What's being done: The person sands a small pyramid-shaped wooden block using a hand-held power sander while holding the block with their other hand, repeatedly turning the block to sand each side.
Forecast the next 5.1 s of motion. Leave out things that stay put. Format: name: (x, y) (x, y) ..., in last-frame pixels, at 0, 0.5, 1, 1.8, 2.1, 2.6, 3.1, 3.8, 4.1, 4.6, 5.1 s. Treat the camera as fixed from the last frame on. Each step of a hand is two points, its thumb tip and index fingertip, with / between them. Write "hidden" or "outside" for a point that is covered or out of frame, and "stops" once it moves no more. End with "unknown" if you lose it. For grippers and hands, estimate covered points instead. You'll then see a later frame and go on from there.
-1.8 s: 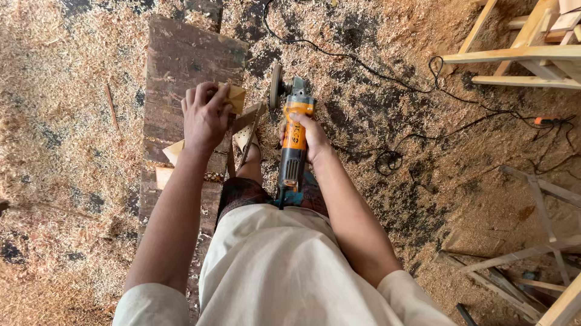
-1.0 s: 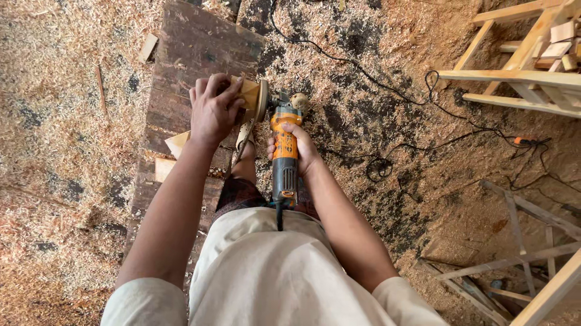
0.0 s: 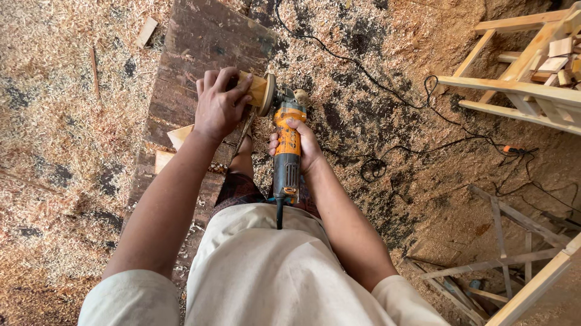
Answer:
orange and grey power sander: (288, 142) (289, 137) (324, 151) (295, 142) (296, 143) (296, 144) (297, 142) (317, 144) (306, 144) (298, 147) (297, 151)
pyramid-shaped wooden block: (253, 90) (251, 89) (251, 91) (253, 94) (255, 96) (256, 99) (255, 99) (250, 98) (251, 98) (256, 103) (256, 105)
left hand: (250, 100)/(251, 80) (247, 100)/(247, 79) (254, 108)/(237, 63) (246, 111)/(244, 77) (248, 111)/(248, 79) (246, 115)/(247, 84) (245, 114)/(247, 85) (251, 118)/(238, 78) (245, 115)/(242, 84) (245, 117)/(249, 92) (246, 118)/(250, 91)
right hand: (288, 122)/(275, 123) (290, 118)/(276, 123) (328, 133)/(314, 132) (293, 124)/(281, 125) (293, 124)/(281, 131) (294, 125)/(281, 129) (295, 123)/(283, 128) (317, 128)/(304, 128) (304, 129)/(292, 129) (295, 130)/(282, 128) (293, 133)/(279, 136)

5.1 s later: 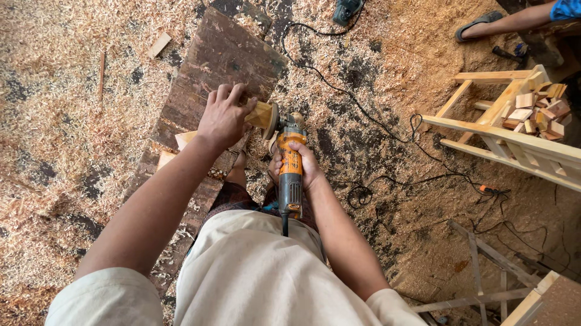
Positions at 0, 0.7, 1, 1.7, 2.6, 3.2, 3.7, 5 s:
orange and grey power sander: (291, 162) (292, 161) (313, 162) (290, 159) (292, 159) (308, 158) (303, 152) (298, 150)
pyramid-shaped wooden block: (260, 115) (257, 114) (244, 105) (252, 111) (257, 114) (253, 112) (257, 110) (257, 111)
left hand: (249, 126)/(255, 102) (246, 127)/(254, 103) (241, 122)/(234, 83) (245, 125)/(246, 97) (249, 130)/(251, 104) (247, 128)/(247, 96) stops
right hand: (290, 145)/(276, 147) (293, 145)/(279, 143) (315, 145)/(302, 146) (290, 142)/(277, 146) (290, 141)/(278, 142) (306, 148)/(297, 140) (291, 158)/(291, 147) (286, 154)/(289, 147)

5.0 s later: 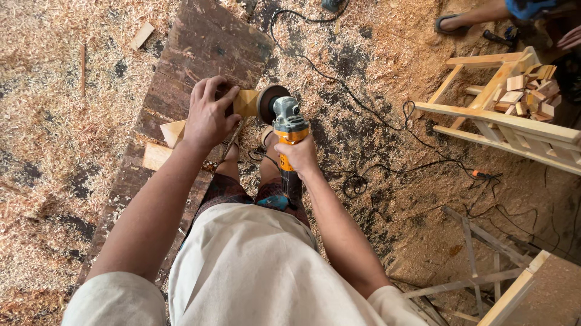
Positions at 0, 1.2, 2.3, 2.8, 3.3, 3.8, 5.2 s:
orange and grey power sander: (290, 142) (309, 147) (293, 142) (285, 141) (282, 143) (305, 144) (288, 140)
right hand: (277, 147)/(280, 139) (297, 151)/(300, 142) (280, 146)/(281, 138) (272, 147)/(273, 136) (269, 150)/(271, 139) (292, 147)/(296, 139) (275, 147)/(277, 137)

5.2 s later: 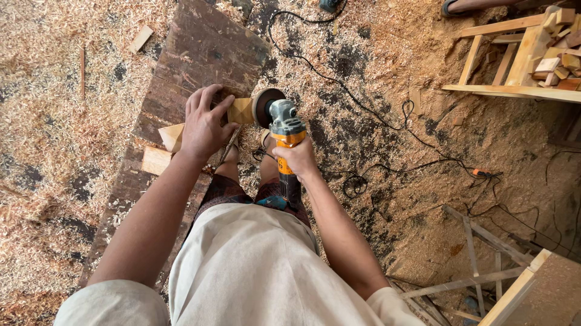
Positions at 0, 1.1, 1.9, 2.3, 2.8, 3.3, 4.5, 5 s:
orange and grey power sander: (288, 143) (293, 144) (296, 147) (279, 145) (293, 145) (284, 144) (327, 145) (321, 145)
pyramid-shaped wooden block: (241, 110) (241, 109) (238, 110) (236, 112) (241, 112) (239, 110) (239, 112) (215, 157)
left hand: (236, 128)/(231, 99) (235, 127)/(231, 97) (234, 130)/(224, 99) (232, 129)/(229, 100) (234, 128)/(229, 98) (232, 127)/(227, 97) (240, 132)/(222, 101) (198, 170)/(216, 155)
right hand: (275, 151)/(277, 141) (281, 149)/(284, 141) (283, 154)/(285, 145) (268, 154)/(267, 144) (281, 151)/(282, 142) (271, 151)/(272, 142) (314, 149)/(318, 137) (310, 150)/(311, 139)

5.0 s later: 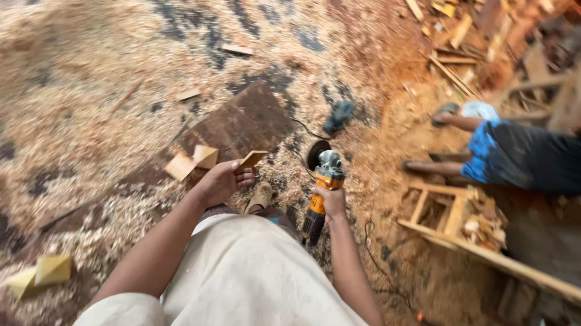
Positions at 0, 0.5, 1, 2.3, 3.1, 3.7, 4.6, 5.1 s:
orange and grey power sander: (324, 188) (273, 191) (253, 201) (300, 186) (282, 184) stops
pyramid-shaped wooden block: (251, 159) (147, 221) (50, 314) hidden hidden hidden hidden hidden
pyramid-shaped wooden block: (180, 167) (180, 167) (180, 167) (255, 138) (257, 141) (262, 145) stops
left hand: (237, 161)/(251, 160) (151, 230)/(156, 227) (70, 307)/(68, 323) (268, 126)/(271, 123) (265, 140)/(271, 126) (267, 140)/(275, 129) (266, 143)/(273, 132) (263, 142)/(271, 131)
right hand: (315, 189)/(318, 182) (264, 200)/(264, 189) (245, 216)/(247, 202) (296, 179)/(300, 173) (288, 169)/(277, 169) (287, 170)/(275, 171) stops

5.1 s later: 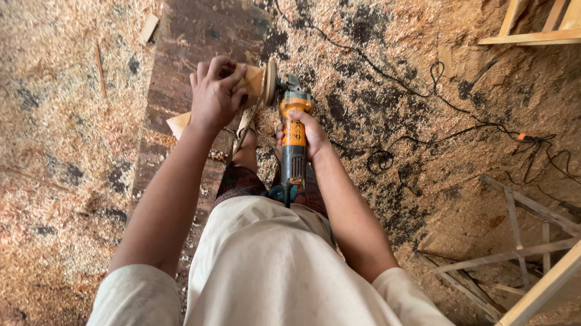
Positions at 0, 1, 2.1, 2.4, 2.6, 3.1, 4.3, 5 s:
orange and grey power sander: (294, 132) (295, 135) (292, 136) (292, 135) (292, 134) (312, 139) (300, 137) (300, 138)
pyramid-shaped wooden block: (251, 80) (245, 83) (251, 89) (251, 88) (251, 87) (239, 88) (253, 92) (254, 91)
left hand: (241, 92)/(242, 72) (241, 101)/(242, 79) (245, 99)/(251, 85) (245, 98)/(250, 84) (244, 99)/(249, 84) (256, 108)/(220, 77) (246, 108)/(244, 78) (247, 107)/(245, 79)
right hand: (291, 115)/(280, 117) (290, 119)/(281, 117) (288, 118)/(279, 121) (287, 118)/(277, 121) (287, 118)/(278, 119) (308, 123)/(299, 125) (295, 120)/(287, 122) (295, 123)/(287, 123)

